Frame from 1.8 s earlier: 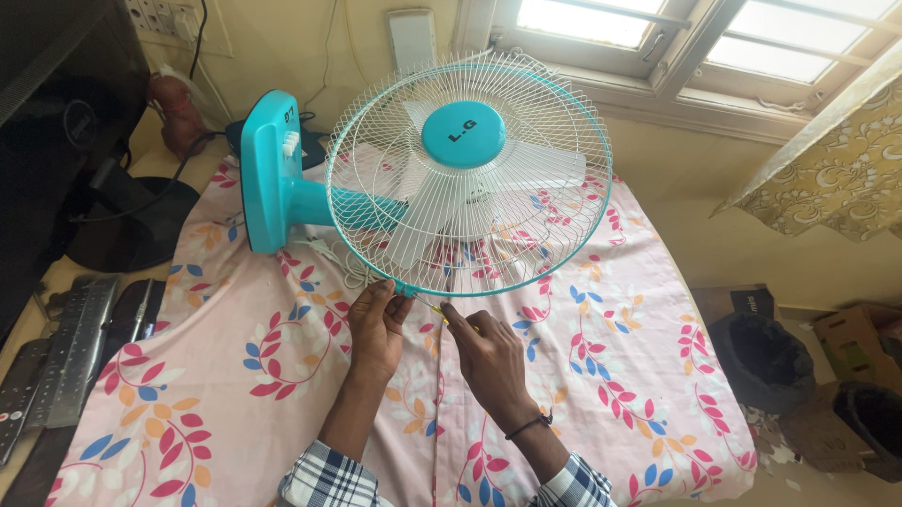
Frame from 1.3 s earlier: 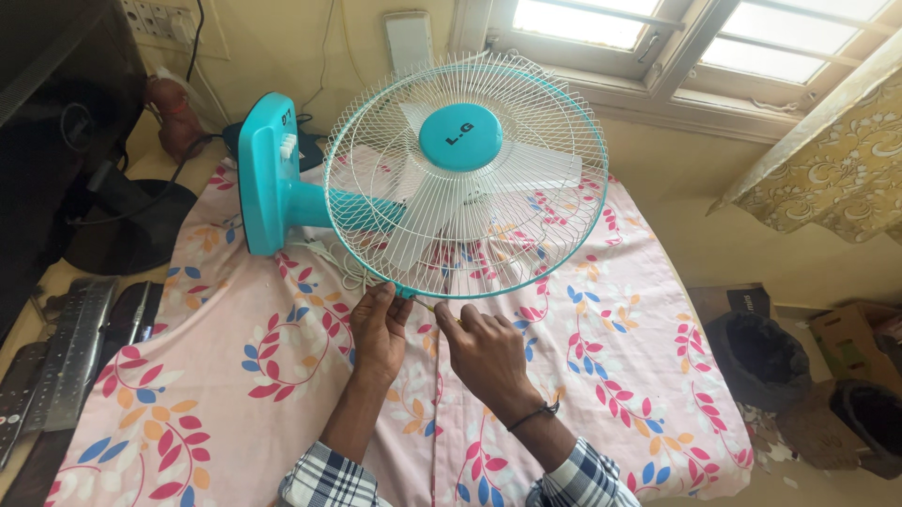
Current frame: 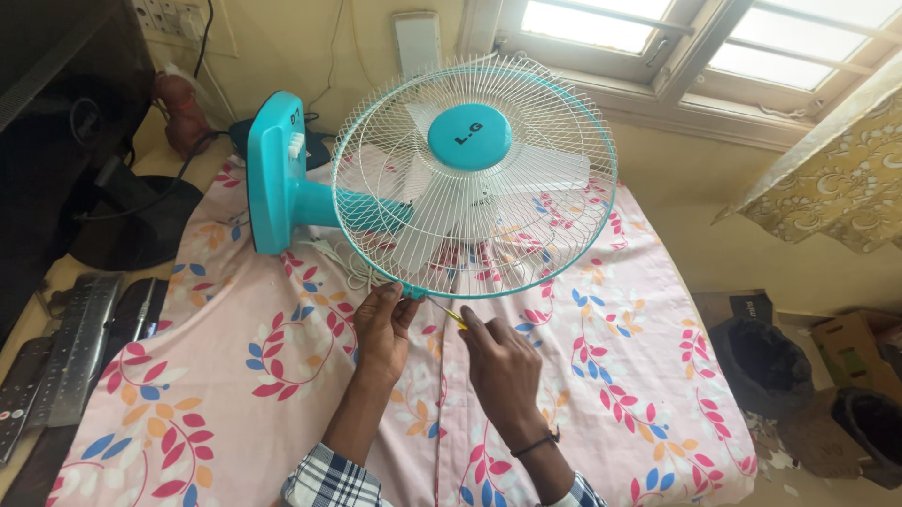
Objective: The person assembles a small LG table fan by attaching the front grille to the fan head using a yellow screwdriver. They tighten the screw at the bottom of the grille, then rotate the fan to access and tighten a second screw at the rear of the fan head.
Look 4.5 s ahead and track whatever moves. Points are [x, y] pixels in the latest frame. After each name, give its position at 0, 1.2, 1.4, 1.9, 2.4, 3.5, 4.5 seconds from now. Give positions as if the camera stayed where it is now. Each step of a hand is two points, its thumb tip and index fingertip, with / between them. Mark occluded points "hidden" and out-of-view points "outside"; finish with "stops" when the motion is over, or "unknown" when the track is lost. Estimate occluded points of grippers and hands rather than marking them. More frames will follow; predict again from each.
right hand: [462, 332]/[463, 308] [462, 330]/[464, 309] [461, 330]/[464, 309] [464, 323]/[465, 306] [457, 308]/[463, 311] [439, 327]/[460, 324] [438, 325]/[457, 324]

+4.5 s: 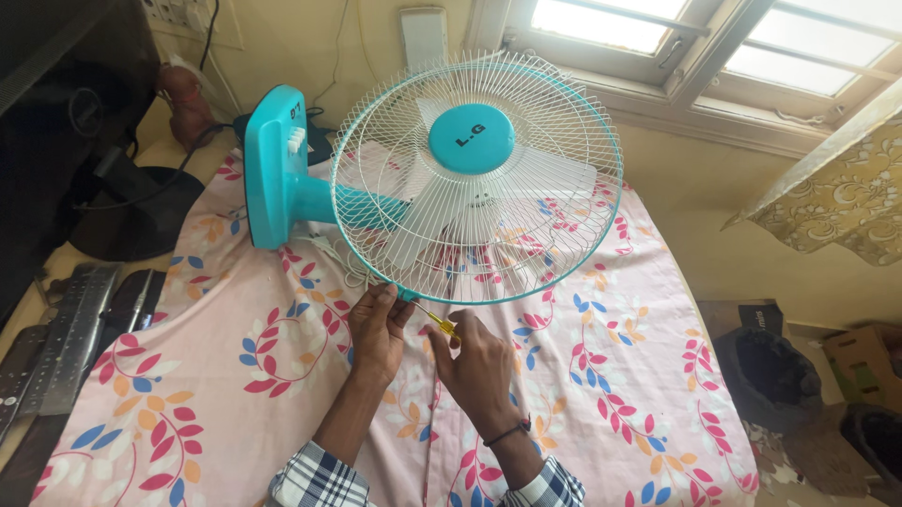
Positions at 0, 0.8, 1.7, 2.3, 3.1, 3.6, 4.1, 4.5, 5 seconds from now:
right hand: [432, 329]/[452, 329] [441, 323]/[444, 319] [445, 323]/[453, 312] [446, 328]/[454, 323] [448, 331]/[456, 325] [445, 326]/[453, 323] [452, 331]/[455, 323] [442, 328]/[452, 324] [449, 333]/[454, 324]

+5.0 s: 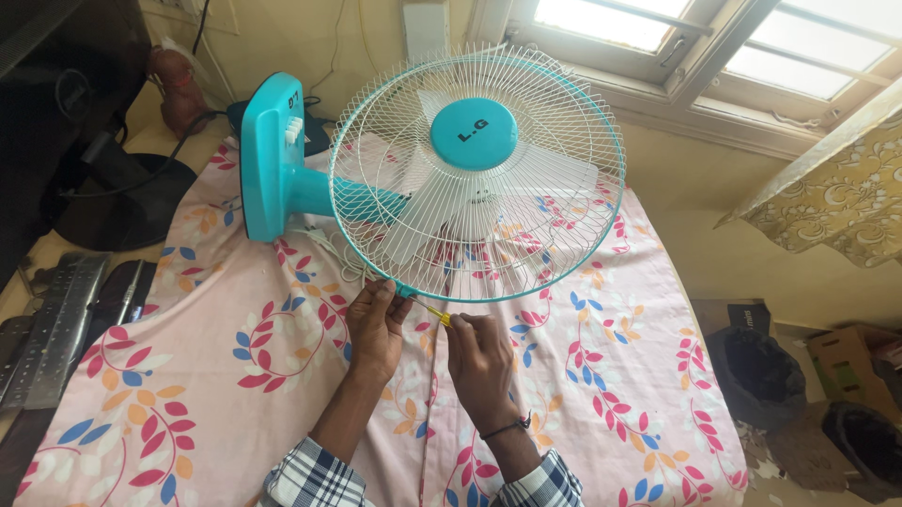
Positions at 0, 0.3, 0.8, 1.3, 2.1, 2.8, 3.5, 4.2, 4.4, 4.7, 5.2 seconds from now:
right hand: [448, 326]/[454, 317] [446, 320]/[455, 307] [444, 322]/[451, 318] [440, 320]/[450, 308] [442, 319]/[450, 305] [444, 321]/[450, 321] [436, 319]/[438, 323] [437, 323]/[445, 312] [429, 325]/[438, 330] [436, 321]/[439, 324] [449, 322]/[451, 307]

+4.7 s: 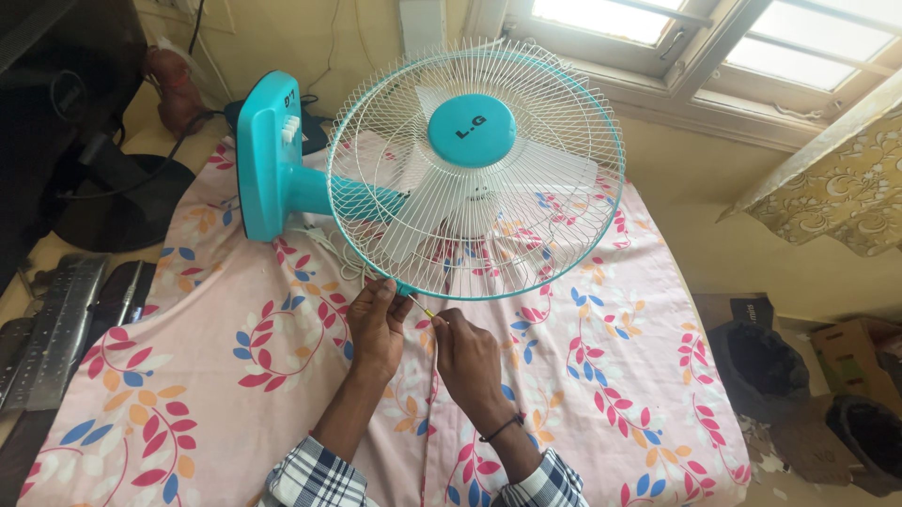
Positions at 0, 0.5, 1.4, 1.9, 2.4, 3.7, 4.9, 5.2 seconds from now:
left hand: [387, 286]/[388, 283] [388, 285]/[388, 285] [388, 284]/[386, 283] [382, 281]/[384, 281] [383, 280]/[384, 283] [383, 283]/[384, 283] [384, 277]/[385, 262] [381, 276]/[387, 265]
right hand: [436, 319]/[439, 322] [449, 320]/[452, 304] [432, 318]/[435, 323] [447, 320]/[453, 307] [446, 321]/[451, 310] [441, 319]/[438, 310] [434, 324]/[432, 303] [428, 317]/[427, 307]

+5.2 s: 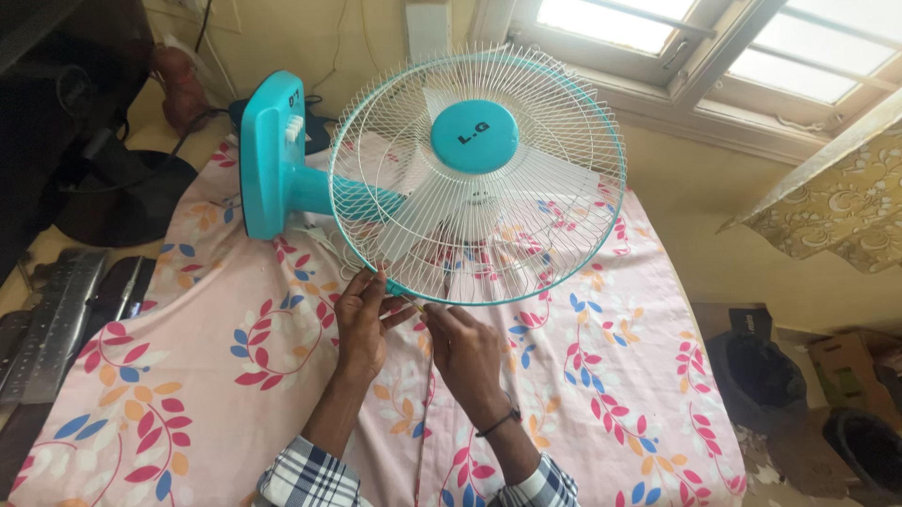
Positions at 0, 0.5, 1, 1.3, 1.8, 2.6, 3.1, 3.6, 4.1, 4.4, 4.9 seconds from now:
left hand: [380, 277]/[386, 267] [383, 275]/[387, 270] [374, 275]/[389, 289] [376, 282]/[389, 294] [379, 284]/[383, 285] [382, 280]/[374, 273] [376, 284]/[383, 261] [382, 286]/[386, 268] stops
right hand: [426, 319]/[425, 309] [440, 314]/[427, 321] [426, 330]/[429, 311] [427, 327]/[434, 307] [428, 324]/[437, 318] [423, 327]/[432, 316] [429, 330]/[434, 314] [432, 323]/[437, 320] stops

